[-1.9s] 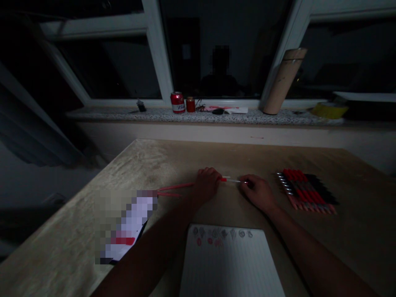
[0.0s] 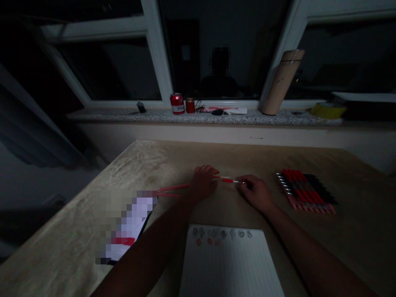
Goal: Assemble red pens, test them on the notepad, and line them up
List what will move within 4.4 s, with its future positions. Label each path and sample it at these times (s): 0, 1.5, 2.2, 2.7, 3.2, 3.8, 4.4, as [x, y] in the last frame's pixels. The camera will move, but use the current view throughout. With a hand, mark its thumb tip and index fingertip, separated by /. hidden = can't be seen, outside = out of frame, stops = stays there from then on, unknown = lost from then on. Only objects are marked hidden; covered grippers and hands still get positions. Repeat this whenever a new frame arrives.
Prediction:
left hand: [217, 182]/[218, 174] [217, 176]/[216, 177] [222, 182]/[221, 179] [221, 182]/[221, 181] [227, 188]/[228, 184] [209, 175]/[211, 175] [208, 179]/[209, 180]
right hand: [241, 184]/[238, 182] [248, 180]/[246, 180] [243, 183]/[241, 183] [237, 185]/[237, 182] [232, 187]/[229, 185] [236, 186]/[235, 188] [236, 186]/[235, 188]

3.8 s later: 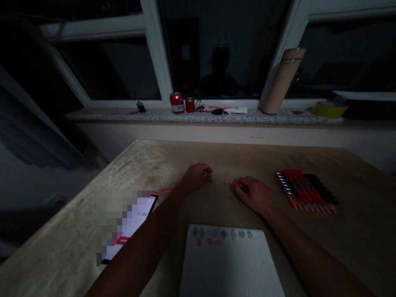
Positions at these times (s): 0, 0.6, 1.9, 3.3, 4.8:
left hand: [209, 175]/[211, 175] [208, 179]/[209, 180] [224, 183]/[223, 183] [227, 186]/[227, 186] [212, 181]/[212, 181]

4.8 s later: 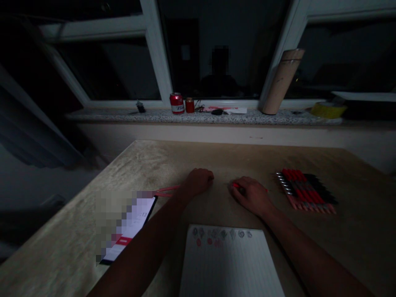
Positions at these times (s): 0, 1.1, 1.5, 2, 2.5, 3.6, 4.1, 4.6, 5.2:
left hand: [212, 181]/[212, 182] [225, 186]/[226, 184] [225, 186]/[227, 185] [226, 187]/[227, 185] [226, 187]/[228, 186] [224, 187]/[227, 187] [225, 189]/[228, 188] [226, 188]/[226, 187] [229, 185]/[226, 189]

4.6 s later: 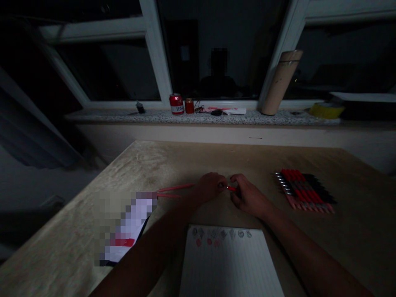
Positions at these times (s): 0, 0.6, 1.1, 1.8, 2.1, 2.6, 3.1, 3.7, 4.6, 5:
right hand: [235, 195]/[231, 184] [233, 196]/[231, 184] [235, 191]/[234, 180] [236, 187]/[236, 187] stops

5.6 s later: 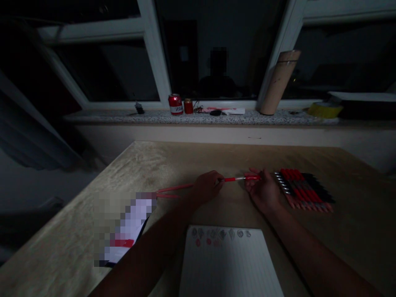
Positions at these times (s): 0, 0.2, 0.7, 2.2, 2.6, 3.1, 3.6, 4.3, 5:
red retractable pen: [241, 178] [241, 179] [243, 181] [243, 181] [251, 181] [254, 225] stops
left hand: [223, 182]/[223, 182] [225, 184]/[225, 182] [226, 186]/[226, 183] [226, 186]/[226, 184] [226, 189]/[227, 183] [235, 205]/[235, 198] [238, 209]/[234, 207] stops
right hand: [264, 168]/[252, 171] [267, 170]/[249, 172] [270, 172]/[252, 184] [271, 171]/[253, 180] [240, 175]/[237, 184] [230, 230]/[240, 232] [230, 233]/[243, 238] stops

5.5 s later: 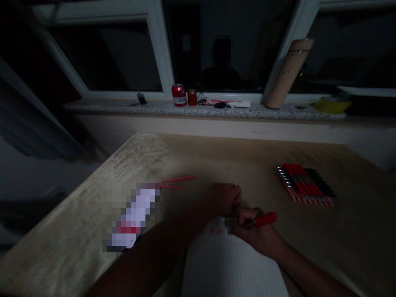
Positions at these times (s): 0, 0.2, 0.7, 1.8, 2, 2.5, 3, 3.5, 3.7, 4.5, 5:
red retractable pen: [256, 222] [257, 216] [257, 222] [261, 211] [268, 201] [255, 186] [252, 182] [253, 180] [258, 179] [280, 176] [316, 171]
left hand: [239, 200]/[236, 199] [239, 200]/[236, 198] [239, 199]/[236, 199] [239, 197]/[238, 196] [242, 192]/[238, 200] [236, 183]/[233, 190] [233, 178]/[230, 187] [235, 181]/[232, 190] [244, 191]/[240, 197] [277, 154]/[274, 152] [308, 150]/[309, 150]
right hand: [232, 223]/[246, 228] [234, 219]/[248, 226] [233, 223]/[248, 228] [239, 210]/[253, 217] [245, 198]/[258, 206] [277, 177]/[260, 183] [282, 176]/[266, 181] [277, 177]/[261, 179] [258, 185]/[253, 181] [283, 184]/[278, 183] [324, 180]/[317, 177]

